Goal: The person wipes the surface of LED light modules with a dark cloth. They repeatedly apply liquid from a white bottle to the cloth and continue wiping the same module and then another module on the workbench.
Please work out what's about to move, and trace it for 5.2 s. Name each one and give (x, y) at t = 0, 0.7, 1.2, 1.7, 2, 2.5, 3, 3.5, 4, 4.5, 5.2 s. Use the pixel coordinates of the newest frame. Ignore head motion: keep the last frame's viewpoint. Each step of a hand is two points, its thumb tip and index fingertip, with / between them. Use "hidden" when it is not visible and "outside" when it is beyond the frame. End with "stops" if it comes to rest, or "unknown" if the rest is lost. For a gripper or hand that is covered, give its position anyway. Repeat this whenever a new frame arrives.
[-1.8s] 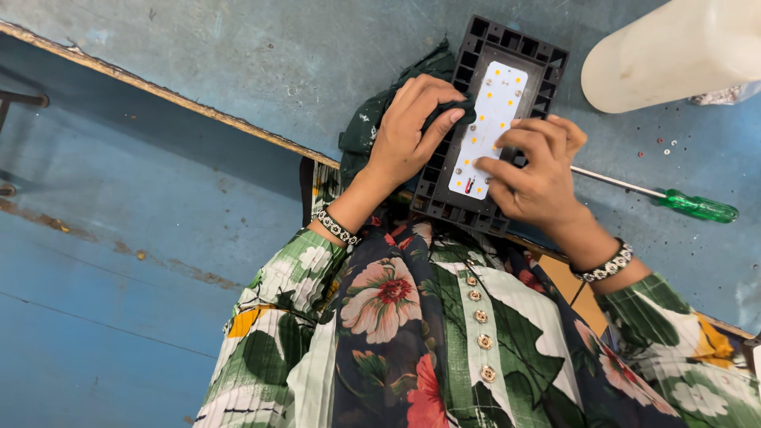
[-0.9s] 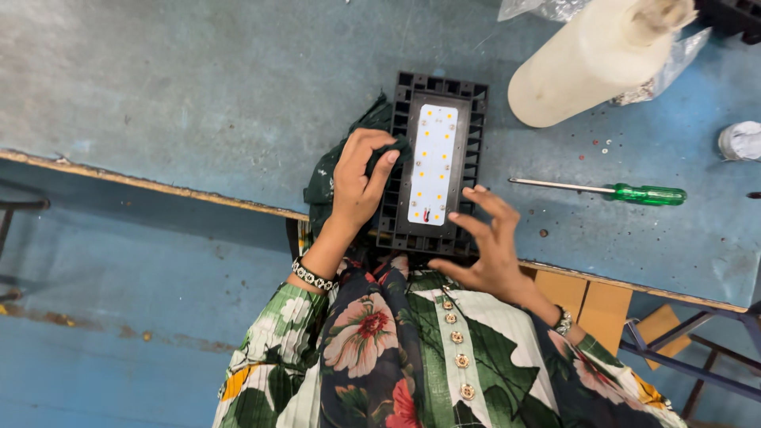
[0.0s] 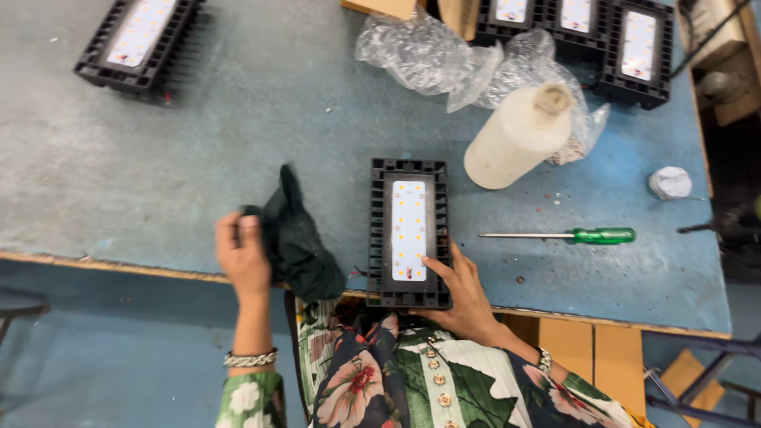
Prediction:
black LED light module: (409, 232) (347, 152) (273, 45) (273, 45) (273, 45) (273, 45) (273, 45) (273, 45) (273, 45) (273, 45) (285, 38)
dark green cloth: (297, 244) (309, 244) (306, 236) (296, 240) (282, 236) (274, 223) (273, 217) (269, 226) (258, 237) (241, 220) (237, 134)
left hand: (246, 215)/(243, 212) (274, 217)/(268, 216) (268, 216)/(267, 216) (268, 222)/(261, 218) (271, 230)/(258, 224) (265, 216)/(254, 209) (264, 209)/(251, 201) (256, 215)/(244, 209) (246, 228)/(235, 223) (224, 165)/(214, 159) (312, 105)/(302, 79)
right hand: (415, 312)/(426, 257) (372, 225)/(366, 174) (329, 160)/(327, 137) (456, 276)/(456, 259) (467, 280)/(469, 267) (451, 273)/(452, 266) (446, 282)/(446, 274) (439, 284)/(441, 275) (450, 281)/(467, 261) (473, 286)/(489, 258) (468, 258)/(477, 238)

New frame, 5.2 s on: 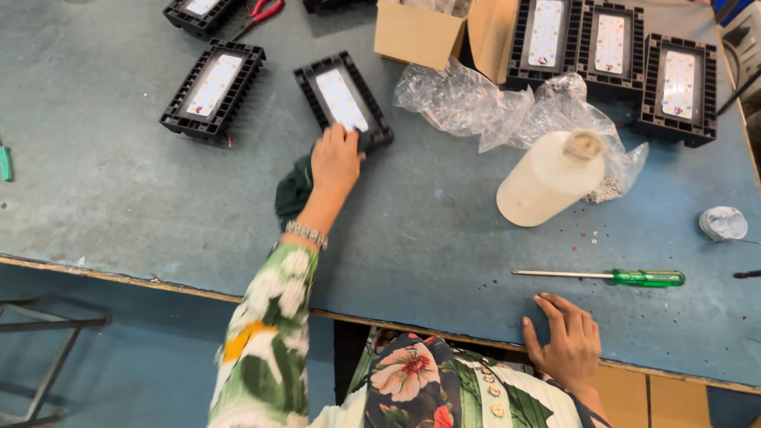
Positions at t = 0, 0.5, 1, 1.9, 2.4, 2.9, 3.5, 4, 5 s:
black LED light module: (342, 102) (439, 233) (432, 223) (432, 223) (432, 223) (432, 223) (424, 220) (428, 222) (430, 227)
dark green cloth: (297, 190) (361, 302) (371, 275) (401, 266) (407, 270) (383, 267) (352, 278) (355, 268) (360, 229)
white plastic bottle: (551, 178) (551, 178) (551, 178) (512, 177) (493, 196) (545, 177) (537, 178) stops
left hand: (365, 160)/(357, 137) (427, 313)/(435, 286) (373, 247)/(378, 236) (427, 256)/(425, 235) (427, 261)/(428, 241) (385, 246)/(387, 227) (430, 255)/(441, 237) (421, 249)/(433, 237) (430, 207)/(436, 205)
right hand: (530, 317)/(540, 297) (504, 288)/(510, 270) (531, 235)/(618, 202) (495, 202)/(481, 187) (488, 226)/(517, 164) (519, 205)/(582, 167) (448, 305)/(466, 260) (452, 301)/(469, 259) (456, 305)/(471, 264)

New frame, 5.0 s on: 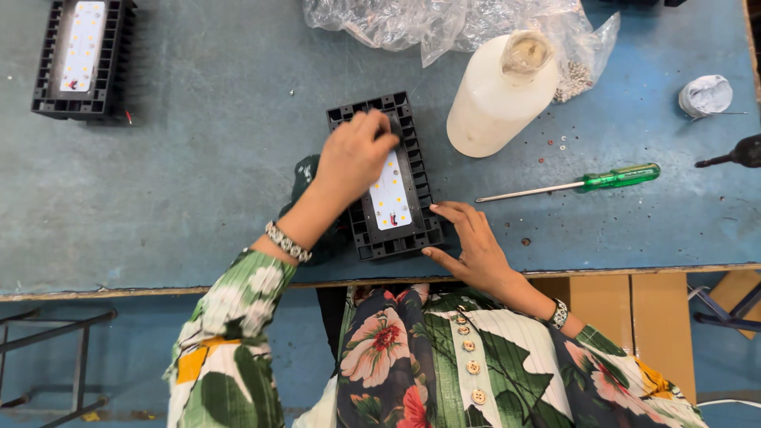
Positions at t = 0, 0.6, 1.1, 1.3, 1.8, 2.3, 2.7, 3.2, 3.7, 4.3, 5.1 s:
black LED light module: (385, 176) (383, 181) (375, 181) (374, 180) (373, 179) (369, 179) (369, 178) (368, 181) (369, 182) (372, 182) (393, 181)
dark green cloth: (312, 190) (322, 217) (284, 210) (282, 219) (283, 243) (272, 231) (269, 228) (290, 226) (296, 225) (298, 227) (324, 199)
left hand: (386, 151)/(392, 146) (391, 148)/(397, 150) (345, 162)/(342, 153) (344, 180)/(343, 171) (350, 231)/(363, 223) (343, 188)/(349, 180) (339, 181)/(347, 182) (361, 237)/(367, 234) (360, 249)/(371, 244) (368, 229)/(383, 219) (362, 234)/(385, 222)

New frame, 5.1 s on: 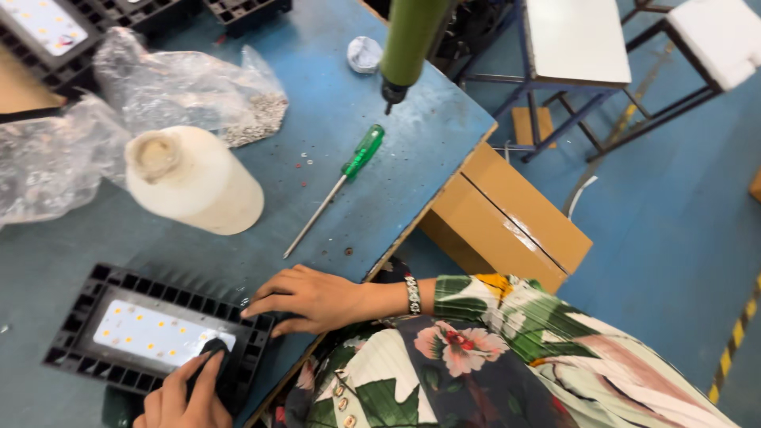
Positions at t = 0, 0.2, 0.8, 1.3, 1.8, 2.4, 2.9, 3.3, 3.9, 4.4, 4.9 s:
black LED light module: (162, 336) (147, 337) (147, 345) stops
dark green cloth: (125, 404) (126, 417) outside outside outside outside outside outside outside stops
left hand: (207, 380)/(218, 348) (212, 376)/(215, 344) (146, 412)/(148, 387) (190, 408)/(178, 387) (178, 390)/(177, 369) (190, 403)/(188, 374) (204, 387)/(184, 361) (169, 423)/(165, 397) (216, 372)/(165, 361) (210, 366)/(154, 359) (205, 361)/(149, 352)
right hand: (278, 340)/(245, 316) (270, 338)/(240, 315) stops

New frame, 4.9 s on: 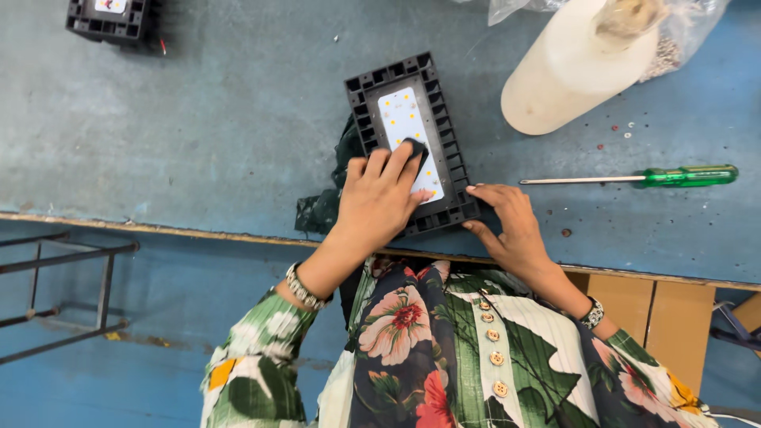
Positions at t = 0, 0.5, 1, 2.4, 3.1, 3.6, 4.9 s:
dark green cloth: (333, 184) (326, 192) (322, 204) (317, 205) (316, 204) (316, 201) (348, 198)
left hand: (431, 196)/(418, 152) (432, 182)/(410, 136) (426, 172)/(402, 139) (388, 163)/(403, 144) (396, 151)/(402, 141) (392, 147)/(402, 138) (354, 131)/(371, 127)

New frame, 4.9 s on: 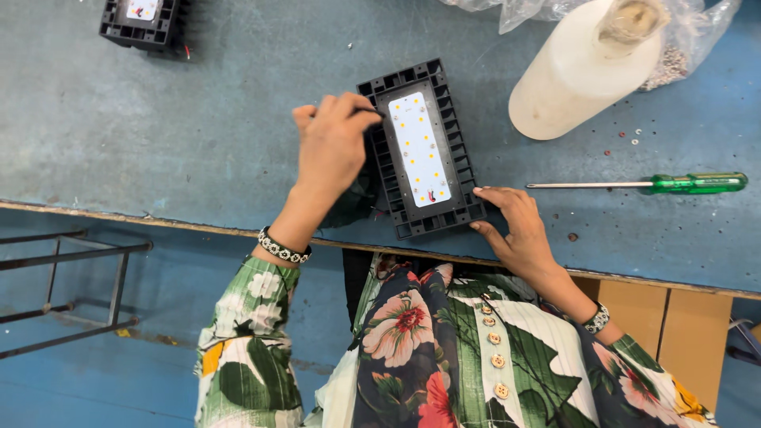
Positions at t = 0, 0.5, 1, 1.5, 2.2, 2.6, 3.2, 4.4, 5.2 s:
dark green cloth: (354, 196) (358, 160) (353, 146) (299, 166) (350, 147) (340, 147) (343, 168) (317, 155) (340, 148)
left hand: (362, 130)/(379, 126) (346, 112)/(354, 92) (314, 185)/(303, 170) (231, 154)/(237, 141) (397, 141)/(404, 128) (398, 119)/(403, 106) (341, 149)/(361, 136) (378, 131)/(383, 116) (367, 117)/(386, 112)

